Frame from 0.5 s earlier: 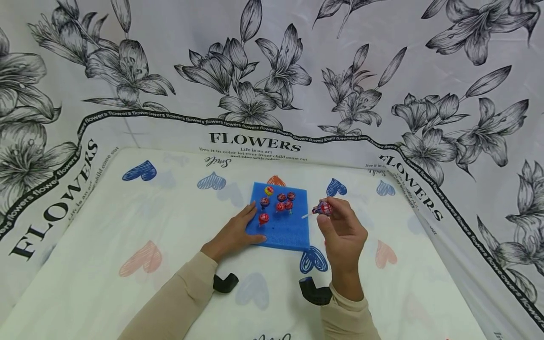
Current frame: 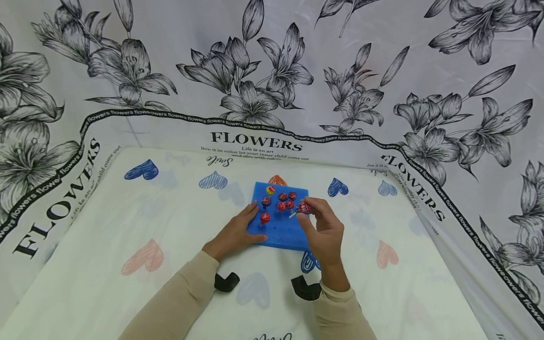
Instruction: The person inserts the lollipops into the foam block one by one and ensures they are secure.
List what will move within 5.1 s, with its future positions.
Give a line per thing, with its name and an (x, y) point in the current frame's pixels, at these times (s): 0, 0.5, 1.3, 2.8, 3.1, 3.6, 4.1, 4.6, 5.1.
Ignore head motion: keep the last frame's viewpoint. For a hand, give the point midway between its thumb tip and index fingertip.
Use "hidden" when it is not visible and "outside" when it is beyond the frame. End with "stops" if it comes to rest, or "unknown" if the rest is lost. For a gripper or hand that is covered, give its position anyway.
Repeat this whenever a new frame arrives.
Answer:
purple-wrapped lollipop: (303, 208) (290, 209) (279, 218) stops
red-wrapped lollipop: (331, 243) (331, 243) (331, 243) (331, 243) (331, 243) (331, 243) (331, 243) (336, 236) (366, 222)
right hand: (297, 207) (282, 210) (270, 218) (349, 210) (357, 214) (340, 224) (329, 232) (329, 227) (361, 218)

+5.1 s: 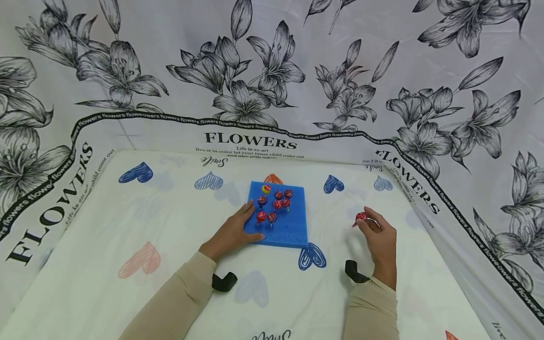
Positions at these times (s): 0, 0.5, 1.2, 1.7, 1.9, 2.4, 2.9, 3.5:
red-wrapped lollipop: (360, 218) (389, 209) (395, 206) (369, 205) (350, 205) (314, 205) (296, 211) (291, 215)
right hand: (356, 214) (386, 207) (397, 206) (368, 205) (349, 205) (311, 206) (291, 212) (285, 216)

